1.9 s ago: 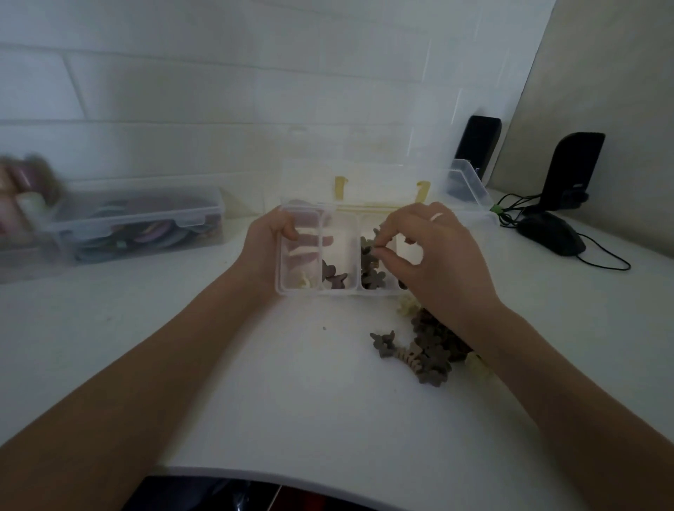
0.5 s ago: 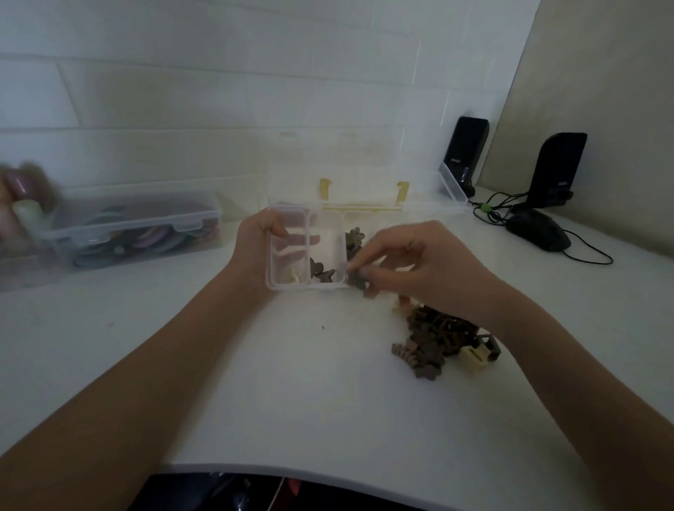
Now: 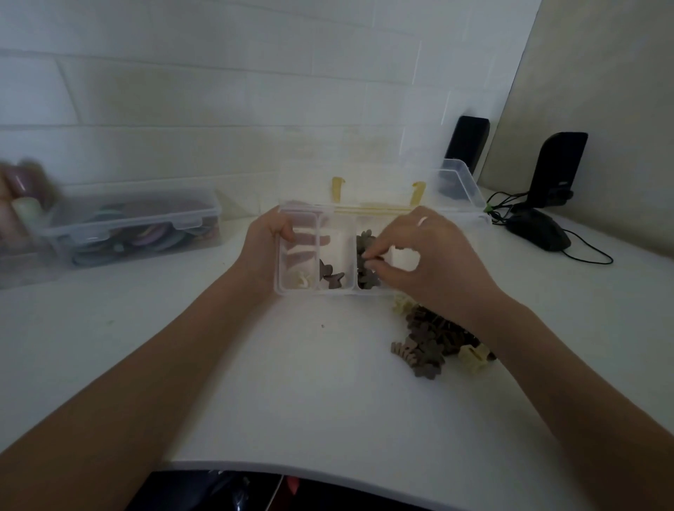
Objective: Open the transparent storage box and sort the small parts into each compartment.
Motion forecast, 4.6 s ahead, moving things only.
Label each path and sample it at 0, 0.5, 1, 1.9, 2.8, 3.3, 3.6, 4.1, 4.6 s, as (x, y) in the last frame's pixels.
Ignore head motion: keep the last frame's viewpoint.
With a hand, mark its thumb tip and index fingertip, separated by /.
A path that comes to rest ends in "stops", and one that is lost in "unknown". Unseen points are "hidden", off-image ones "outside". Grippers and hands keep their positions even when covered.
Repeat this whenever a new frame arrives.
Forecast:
clear compartment box with yellow handle: (381, 240) (380, 240) (360, 233) (367, 235) (361, 233) (356, 231) (356, 232) (359, 232) (375, 238)
gray-brown flower hair clip: (366, 263) (362, 265) (352, 249) (356, 254) hidden hidden hidden hidden hidden
cream flower hair clip: (401, 306) (401, 306) (401, 306) (392, 218) (357, 250) (354, 248) (353, 248) (354, 251) (362, 257)
small cream hair clip: hidden hidden (413, 303) (413, 303) (413, 303) (403, 308) (401, 311) (368, 253) (369, 243)
left hand: (293, 240)/(315, 214) (293, 239)/(314, 217) (283, 230)/(298, 211) (287, 234)/(308, 212) (286, 228)/(300, 210) (284, 225)/(297, 211) (283, 225)/(298, 210) (284, 230)/(299, 211) (291, 240)/(315, 215)
right hand: (369, 260)/(365, 257) (360, 269)/(350, 259) (380, 283)/(391, 275) (380, 228)/(393, 213) (407, 246)/(406, 257) (381, 300)/(393, 298) (380, 298)/(405, 282) (368, 258)/(360, 242) (368, 256)/(360, 228)

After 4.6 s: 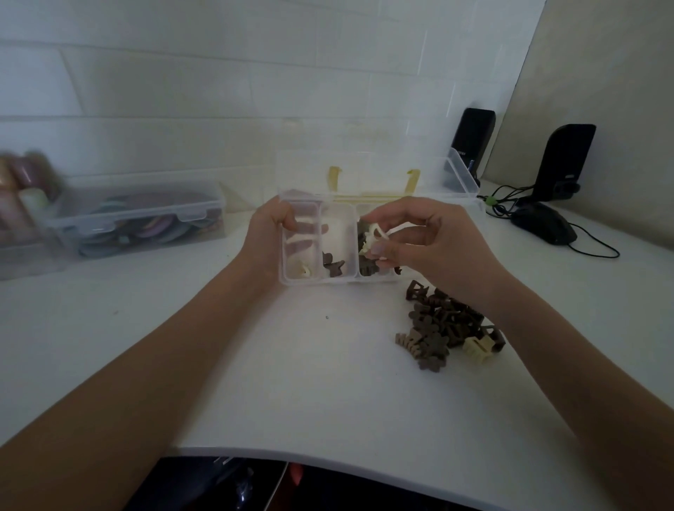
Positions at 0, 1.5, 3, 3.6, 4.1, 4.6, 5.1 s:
clear compartment box with yellow handle: (379, 230) (362, 223) (354, 228) (355, 228) (356, 225) (362, 226) (367, 228)
cream flower hair clip: (366, 249) (361, 241) (337, 250) (340, 251) (342, 247) (347, 250) hidden
small cream hair clip: (374, 234) (362, 235) (342, 246) (344, 247) (346, 243) hidden hidden
dark brown square hair clip: (417, 292) (417, 292) (417, 292) (417, 292) (376, 303) (367, 241) (354, 241)
left hand: (296, 231)/(319, 207) (294, 220)/(309, 206) (267, 218)/(284, 196) (268, 214)/(280, 199) (275, 217)/(284, 199) (280, 222)/(290, 201) (286, 223)/(295, 202)
right hand: (373, 248)/(365, 219) (410, 248)/(433, 265) (411, 223)/(397, 215) (379, 266)/(390, 266) (369, 305)/(363, 286) (361, 256)/(372, 231) (351, 251)/(342, 222)

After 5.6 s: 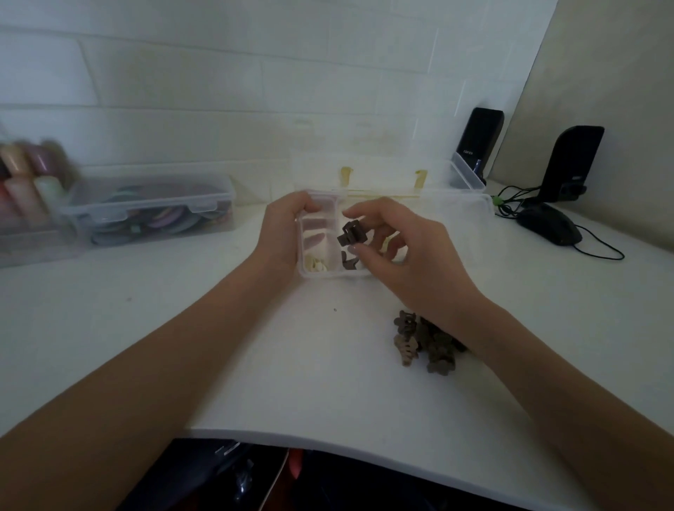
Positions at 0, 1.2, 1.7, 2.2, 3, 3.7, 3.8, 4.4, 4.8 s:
clear compartment box with yellow handle: (392, 224) (390, 226) (386, 224) (390, 228) (353, 225) (353, 225) (354, 225) stops
cream flower hair clip: hidden (386, 247) (383, 242) (380, 246) (338, 245) stops
dark brown square hair clip: (352, 234) (320, 252) (317, 250) (314, 248) (274, 242) (274, 242) (275, 242) (282, 243) (282, 243)
small reddish-brown hair clip: (421, 298) (421, 298) (414, 293) (395, 230) (417, 221) (405, 267) (406, 266) (406, 257) (403, 254)
left hand: (320, 212)/(326, 206) (319, 203)/(325, 202) (315, 201)/(320, 199) (309, 204)/(321, 196) (268, 194)/(268, 189) (252, 192)/(250, 189) (255, 195)/(253, 192) (267, 198)/(264, 193) (268, 197)/(284, 188)
right hand: (353, 244)/(346, 214) (428, 274)/(419, 274) (400, 301)/(396, 290) (401, 233)/(384, 212) (419, 215)/(420, 215) (413, 224)/(401, 223) (415, 227)/(397, 219) (406, 237)/(407, 228) (396, 286)/(391, 282)

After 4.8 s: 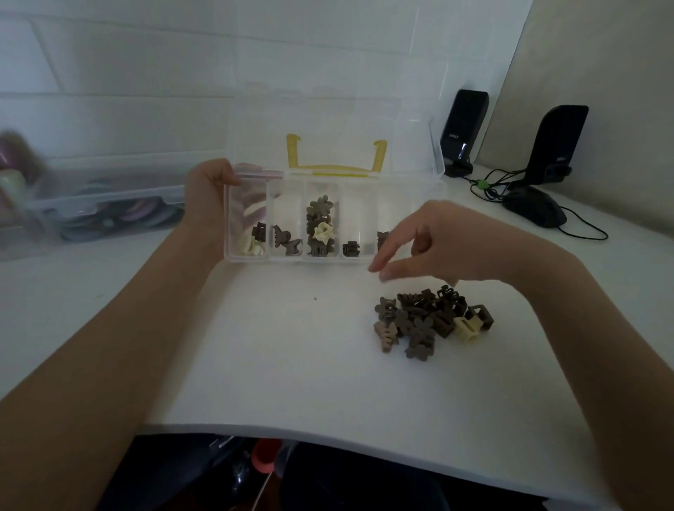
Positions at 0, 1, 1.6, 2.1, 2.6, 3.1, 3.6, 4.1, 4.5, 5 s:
clear compartment box with yellow handle: (338, 210) (375, 217) (361, 208) (362, 208) (383, 217) (393, 222) (371, 214) (366, 212) (342, 203) (352, 208)
cream flower hair clip: (322, 233) (362, 242) (355, 230) (353, 232) (366, 245) (362, 242) (359, 239) (357, 235) (340, 222) (343, 228)
dark brown square hair clip: (259, 232) (296, 242) (293, 241) (291, 239) (303, 244) (311, 247) (295, 242) (292, 240) (279, 233) (284, 232)
small reddish-brown hair clip: (383, 239) hidden hidden hidden hidden hidden hidden (417, 242) (395, 227) hidden
gray-brown flower hair clip: (386, 309) (362, 212) (352, 211) (351, 212) (353, 213) (354, 214) (356, 215) (354, 213) (335, 202) (341, 204)
brown star hair clip: (406, 300) (406, 300) (406, 300) (404, 302) (354, 215) (341, 262) (324, 253) (322, 250) (309, 239) (311, 243)
tan ribbed hair clip: (385, 335) (385, 335) (385, 335) (385, 335) (385, 335) (385, 335) (385, 335) (385, 335) (340, 288) (351, 253)
pile of brown and cream hair clips: (432, 317) (432, 317) (432, 317) (432, 317) (432, 317) (432, 317) (432, 317) (417, 336) (366, 288) (373, 290)
left hand: (242, 185)/(259, 175) (287, 200)/(298, 185) (279, 188)/(299, 187) (277, 187)/(287, 188) (291, 198)/(303, 189) (301, 202)/(311, 192) (283, 192)/(284, 189) (280, 191)/(288, 190) (263, 185)/(276, 182) (269, 188)/(269, 182)
right hand: (375, 272)/(370, 268) (370, 207)/(363, 197) (378, 203)/(373, 207) (396, 299)/(388, 300) (351, 218)/(358, 213) (342, 239)/(347, 234) (413, 284)/(401, 280) (384, 386)/(357, 302) (329, 296)/(331, 281) (348, 257)/(338, 241)

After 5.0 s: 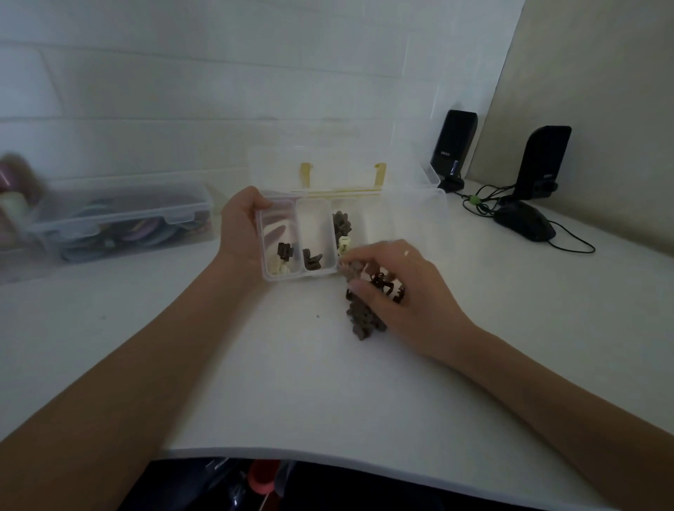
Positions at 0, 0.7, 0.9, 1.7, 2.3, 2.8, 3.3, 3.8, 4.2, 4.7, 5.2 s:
clear compartment box with yellow handle: (352, 227) (354, 230) (356, 231) (363, 232) (367, 232) (370, 234) (369, 233) (354, 228) (358, 229) (365, 232) (362, 233)
cream flower hair clip: (343, 245) (347, 250) (348, 251) (353, 254) (355, 257) (361, 258) (364, 257) (357, 243) (359, 246) (360, 253) (357, 255)
dark brown square hair clip: (285, 251) (287, 255) (287, 252) (292, 254) (294, 256) (298, 258) (300, 260) (294, 255) stops
tan ribbed hair clip: (353, 271) (316, 264) (316, 260) (320, 264) (322, 267) (325, 268) (329, 267) (323, 256) (324, 260) (321, 267) (317, 269)
gray-brown flower hair clip: (425, 348) (425, 348) (425, 348) (364, 238) (378, 224) (365, 226) (359, 224) (345, 218) (349, 219) stops
dark brown rectangular hair clip: hidden (357, 294) (357, 294) (357, 294) (357, 294) (357, 294) (357, 294) (357, 294) (354, 296) (374, 224) (388, 219)
left hand: (271, 209)/(271, 202) (274, 215)/(275, 208) (274, 212)/(273, 204) (277, 213)/(280, 205) (279, 214)/(282, 204) (284, 214)/(290, 206) (288, 212)/(298, 208) (281, 208)/(286, 205) (284, 210)/(285, 207) (280, 215)/(285, 204) (274, 216)/(288, 203)
right hand: (351, 276)/(340, 260) (368, 246)/(353, 252) (376, 275)/(347, 284) (370, 236)/(380, 243) (385, 218)/(389, 221) (362, 238)/(367, 239) (361, 234)/(352, 227) (348, 277)/(353, 271) (348, 295)/(346, 288) (378, 224)/(376, 217) (393, 219)/(390, 211)

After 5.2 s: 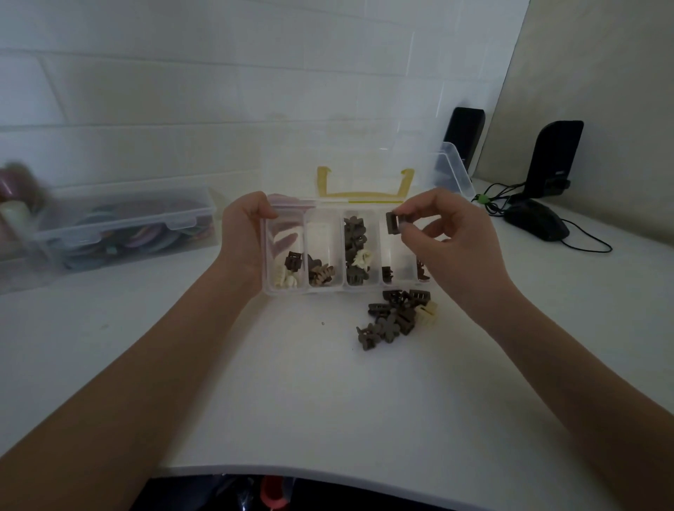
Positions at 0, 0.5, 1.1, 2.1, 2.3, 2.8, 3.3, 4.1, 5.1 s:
dark brown rectangular hair clip: (395, 222) (396, 225) (388, 270) (390, 258) (390, 260) (387, 260) (383, 255) hidden hidden
brown claw hair clip: (378, 310) (378, 310) (378, 310) (378, 310) (378, 310) (378, 310) (375, 316) (378, 255) (306, 247)
right hand: (400, 222)/(396, 214) (404, 218)/(408, 212) (403, 256)/(386, 272) (405, 247)/(390, 258) (405, 249)/(391, 260) (382, 291)/(358, 292) (365, 303)/(363, 307) (381, 251)/(367, 251) (307, 252)/(294, 239)

